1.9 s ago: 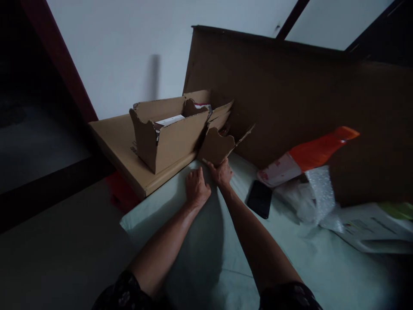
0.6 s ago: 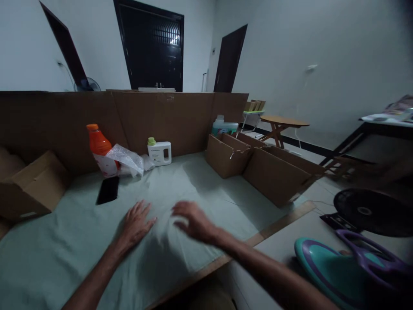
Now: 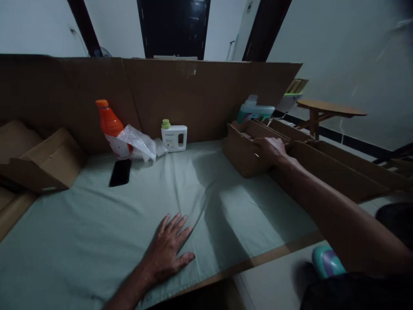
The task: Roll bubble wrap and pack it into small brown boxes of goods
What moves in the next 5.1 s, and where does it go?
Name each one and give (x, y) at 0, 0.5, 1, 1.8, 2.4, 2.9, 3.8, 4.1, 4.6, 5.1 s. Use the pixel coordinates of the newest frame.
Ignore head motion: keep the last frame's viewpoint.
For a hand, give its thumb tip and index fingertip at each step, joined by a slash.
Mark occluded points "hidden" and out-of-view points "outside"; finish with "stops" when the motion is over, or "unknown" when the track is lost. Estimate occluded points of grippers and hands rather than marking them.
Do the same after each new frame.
brown box of white and purple packs: (249, 151) (209, 177) (213, 171) (213, 171) (213, 171) (213, 171) (186, 178) (186, 175) (182, 171) (180, 173)
left hand: (193, 257)/(194, 229) (190, 250)/(189, 231) (173, 241)/(177, 228) (135, 263)/(136, 232) (130, 260)/(132, 237) (166, 226)/(164, 200) (159, 202)/(148, 181) (155, 205)/(145, 184) (148, 203)/(142, 184) (137, 148)/(140, 143)
right hand: (246, 140)/(255, 150) (238, 181)/(233, 178) (199, 222)/(196, 210) (215, 242)/(205, 223) (218, 241)/(207, 222) (232, 220)/(235, 204) (199, 197)/(203, 194) (194, 198)/(199, 196) (190, 194)/(194, 192) (191, 194)/(194, 191)

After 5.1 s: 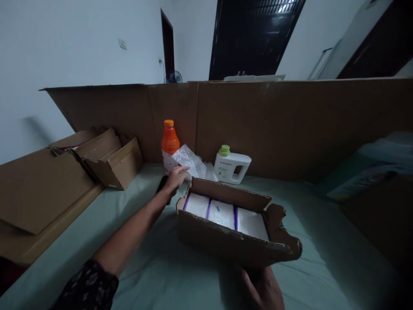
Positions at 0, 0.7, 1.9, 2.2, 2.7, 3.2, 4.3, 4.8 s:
brown box of white and purple packs: (231, 224) (228, 221) (218, 207) (215, 209) stops
bubble wrap sheet: (188, 161) (161, 280) (185, 309) (185, 309) outside outside (221, 187) (215, 196)
left hand: (186, 174)/(190, 167) outside (184, 228)/(183, 203) (164, 248)/(168, 222) outside (144, 309)/(148, 287) (179, 186)/(186, 185) (184, 192)/(191, 197)
right hand: (241, 264)/(246, 259) (236, 259)/(243, 250) (229, 236)/(234, 230) (244, 257)/(248, 237) outside/(230, 307) outside (256, 198)/(247, 193) (246, 198)/(243, 200)

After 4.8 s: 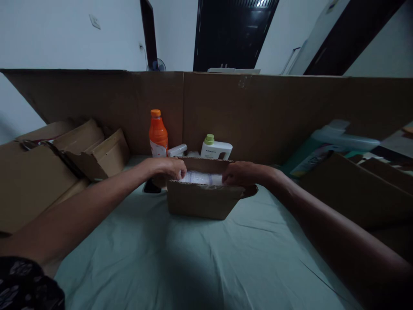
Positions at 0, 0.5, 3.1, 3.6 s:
brown box of red packets: (339, 179) (339, 179) (339, 179) (353, 194)
right hand: (228, 178)/(227, 180) (236, 176)/(232, 178) (170, 256)/(168, 246) (374, 179)/(371, 178)

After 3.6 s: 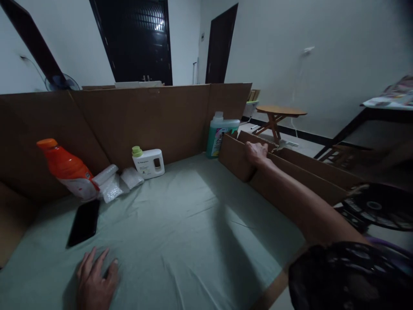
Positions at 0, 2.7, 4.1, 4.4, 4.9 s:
brown box of red packets: (240, 155) (122, 234) (85, 257) (119, 215) (123, 185)
left hand: (113, 261)/(110, 252) (88, 277)/(81, 260) (70, 308)/(61, 290) (104, 255)/(97, 238) (119, 222)/(98, 207)
right hand: (237, 144)/(237, 143) (226, 202)/(235, 195) (165, 241)/(163, 210) (152, 224)/(154, 209) (149, 197)/(152, 188)

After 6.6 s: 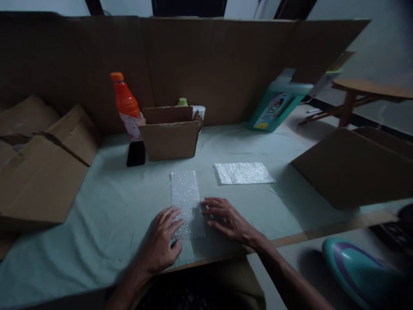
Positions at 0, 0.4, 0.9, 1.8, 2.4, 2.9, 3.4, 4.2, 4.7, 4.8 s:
bubble wrap sheet: (187, 203) (188, 205) (152, 211) (197, 220) (197, 212) (199, 208) (199, 209) (195, 213) (195, 207) (195, 206)
bubble wrap sheet: (243, 173) (245, 170) (200, 194) (201, 207) (200, 202) (200, 198) (201, 198) (196, 204) (196, 200) (196, 199)
left hand: (176, 239)/(187, 222) (180, 238)/(187, 223) (138, 219)/(136, 219) (181, 249)/(190, 243) (177, 234)/(189, 218) (189, 229)/(187, 205) (187, 215)/(191, 190) (183, 232)/(194, 213) (187, 214)/(192, 197) (188, 214)/(191, 197)
right hand: (211, 220)/(204, 213) (227, 179)/(221, 176) (207, 211)/(199, 215) (214, 192)/(206, 185) (210, 192)/(207, 181) (210, 240)/(201, 215) (211, 212)/(210, 199) (202, 223)/(201, 230) (207, 235)/(199, 226) (207, 225)/(198, 218)

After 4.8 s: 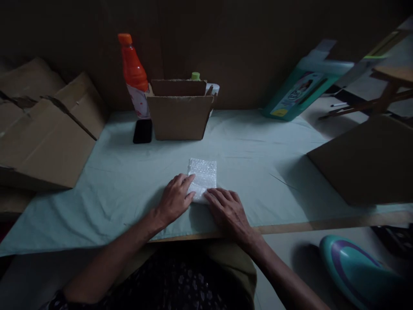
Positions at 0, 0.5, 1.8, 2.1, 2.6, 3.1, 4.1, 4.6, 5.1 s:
bubble wrap sheet: (201, 183) (200, 190) (185, 228) (176, 225) (184, 213) (249, 148) (199, 101) stops
bubble wrap sheet: (202, 179) (199, 188) (185, 228) (176, 225) (184, 213) (249, 148) (199, 101) stops
left hand: (192, 193)/(197, 177) (189, 196)/(194, 181) (186, 230)/(188, 212) (176, 228)/(176, 213) (182, 218)/(187, 208) (170, 115)/(171, 88) (161, 117)/(170, 112) (163, 118)/(170, 108) (167, 121)/(160, 109)
right hand: (210, 204)/(202, 197) (211, 200)/(207, 192) (193, 225)/(186, 203) (189, 243)/(185, 211) (195, 220)/(187, 212) (259, 150)/(249, 156) (198, 103)/(198, 100) unknown

